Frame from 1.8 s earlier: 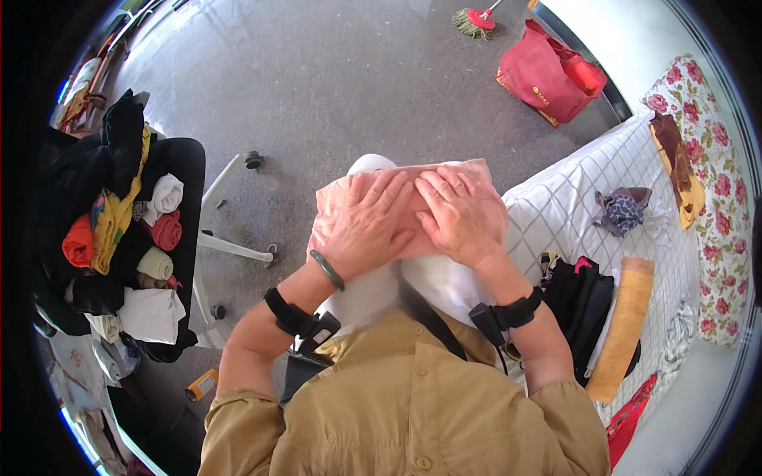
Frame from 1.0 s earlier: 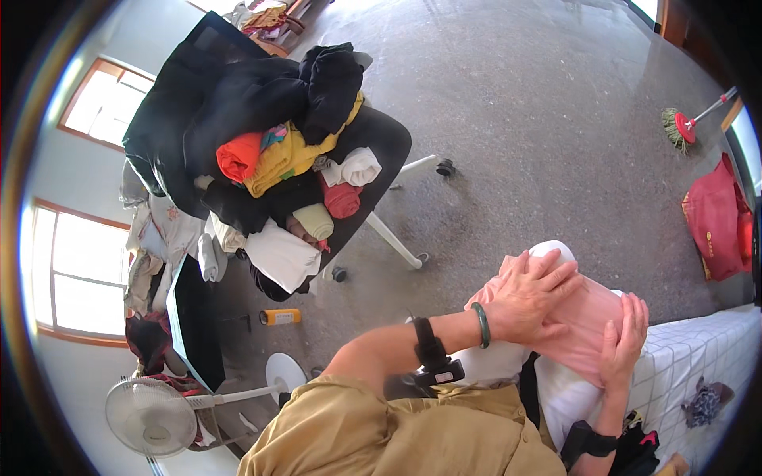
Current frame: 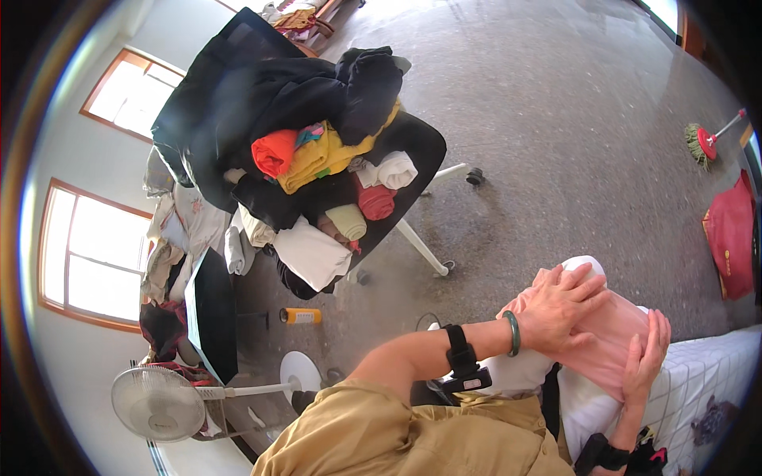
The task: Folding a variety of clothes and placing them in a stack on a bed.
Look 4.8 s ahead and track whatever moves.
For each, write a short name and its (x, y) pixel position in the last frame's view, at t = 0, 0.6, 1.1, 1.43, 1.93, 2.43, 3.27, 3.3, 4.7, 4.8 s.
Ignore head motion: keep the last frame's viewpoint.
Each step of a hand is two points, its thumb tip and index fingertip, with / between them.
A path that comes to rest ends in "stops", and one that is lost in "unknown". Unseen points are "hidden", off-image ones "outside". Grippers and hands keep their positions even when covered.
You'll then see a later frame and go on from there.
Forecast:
pink garment: hidden (591, 333) (580, 329) (574, 317) (606, 241) (570, 347) (578, 320) (579, 319) (569, 313) (570, 313)

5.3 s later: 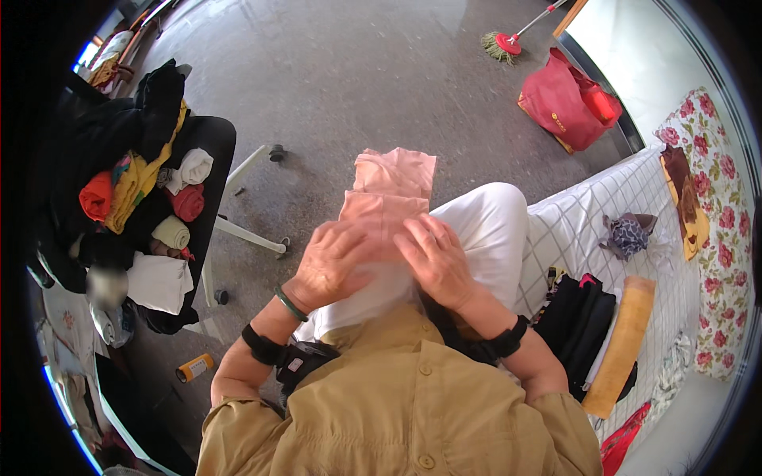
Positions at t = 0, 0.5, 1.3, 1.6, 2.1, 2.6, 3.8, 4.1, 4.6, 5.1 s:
pink garment: (388, 202) (388, 196) (388, 182) (391, 178) (385, 217) (377, 217) (368, 213) (372, 211) (392, 209) (389, 207)
left hand: (362, 270)/(367, 242) (348, 222)/(355, 213) (390, 236)/(403, 209) (388, 221)/(398, 202) (365, 254)/(380, 237) (348, 215)/(358, 202) (324, 226)/(324, 217) (351, 226)/(349, 191) (382, 223)/(394, 191) (380, 190)/(381, 176)
right hand: (413, 255)/(404, 237) (419, 228)/(413, 214) (405, 204)/(412, 202) (402, 219)/(394, 193) (406, 258)/(397, 238) (411, 213)/(410, 206) (407, 202)/(406, 198) (409, 203)/(407, 199) (417, 191)/(414, 188) (407, 189)/(412, 183)

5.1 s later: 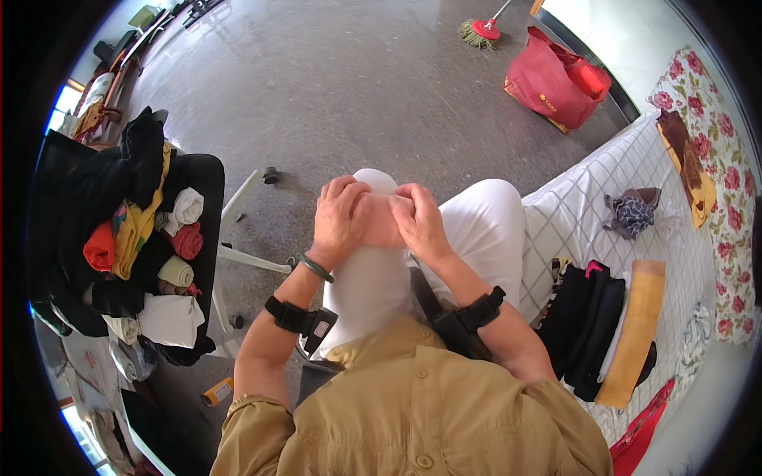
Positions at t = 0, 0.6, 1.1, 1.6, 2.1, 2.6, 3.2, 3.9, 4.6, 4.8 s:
pink garment: (379, 221) (382, 248) (390, 261) (369, 238) (397, 233) (389, 271) (384, 252) (463, 264) (556, 229) (569, 232)
left hand: (367, 206)/(367, 191) (388, 257)/(394, 224) (387, 245)/(399, 239) (361, 242)/(368, 220) (367, 230)/(381, 189) (385, 246)/(388, 227) (364, 209)/(367, 216) (447, 245)/(441, 232) (410, 231)/(416, 216) (387, 217)/(394, 201)
right hand: (393, 200)/(399, 193) (396, 241)/(387, 203) (404, 229)/(398, 219) (372, 256)/(382, 236) (395, 254)/(395, 241) (396, 282)/(396, 265) (390, 268)/(398, 255) (462, 274)/(471, 270) (554, 223)/(561, 224) (569, 218)/(590, 215)

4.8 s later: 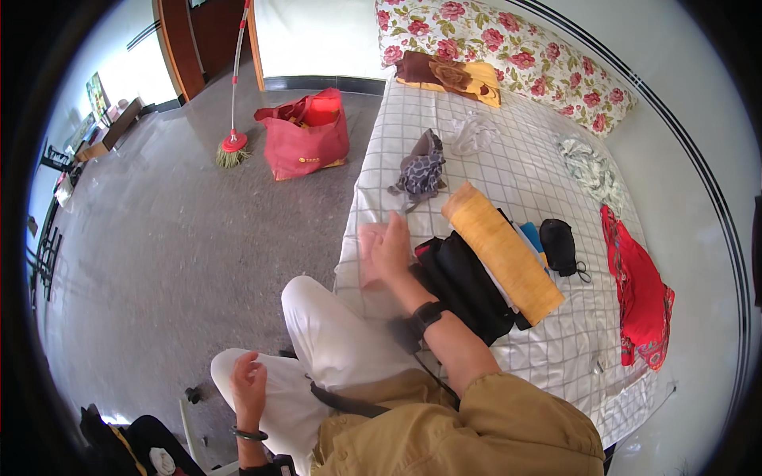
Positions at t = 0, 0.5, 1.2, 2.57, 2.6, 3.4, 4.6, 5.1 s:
thin white garment: (472, 134) (472, 134) (472, 134) (338, 147) (313, 169) (258, 359) (257, 361) (277, 359)
black bra: (558, 246) (558, 246) (558, 246) (558, 246) (558, 246) (558, 246) (566, 250) (561, 181)
left hand: (261, 370)/(255, 355) (240, 376)/(238, 370) (251, 356)/(252, 351) (253, 329)/(252, 325) (248, 323)/(247, 318) (219, 362)/(216, 344) (246, 391)/(220, 365) (240, 376)/(245, 365)
right hand: (377, 236)/(389, 216) (425, 141)/(433, 132) (469, 190)/(466, 181) (321, 198)/(316, 187) (298, 235)/(300, 226) (288, 335)/(275, 327) (576, 259)/(578, 257) (585, 189)/(585, 173)

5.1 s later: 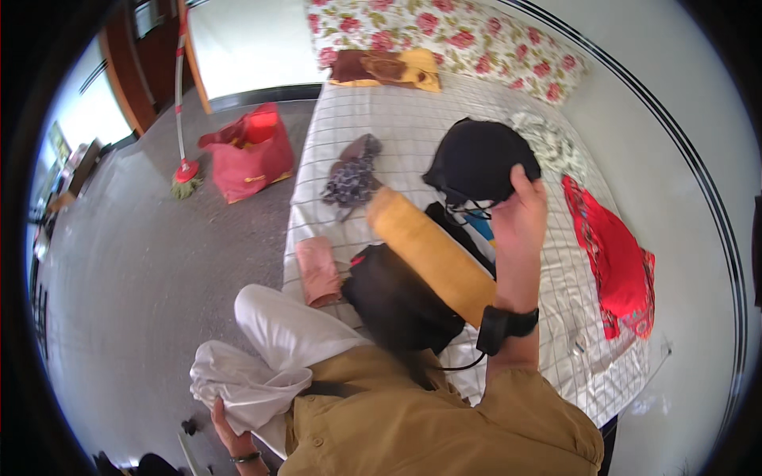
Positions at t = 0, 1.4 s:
thin white garment: (244, 383) (231, 405)
black bra: (481, 163) (342, 205)
left hand: (216, 404)/(220, 393) (211, 419)/(217, 397)
right hand: (517, 166)/(516, 148) (269, 401)/(266, 396)

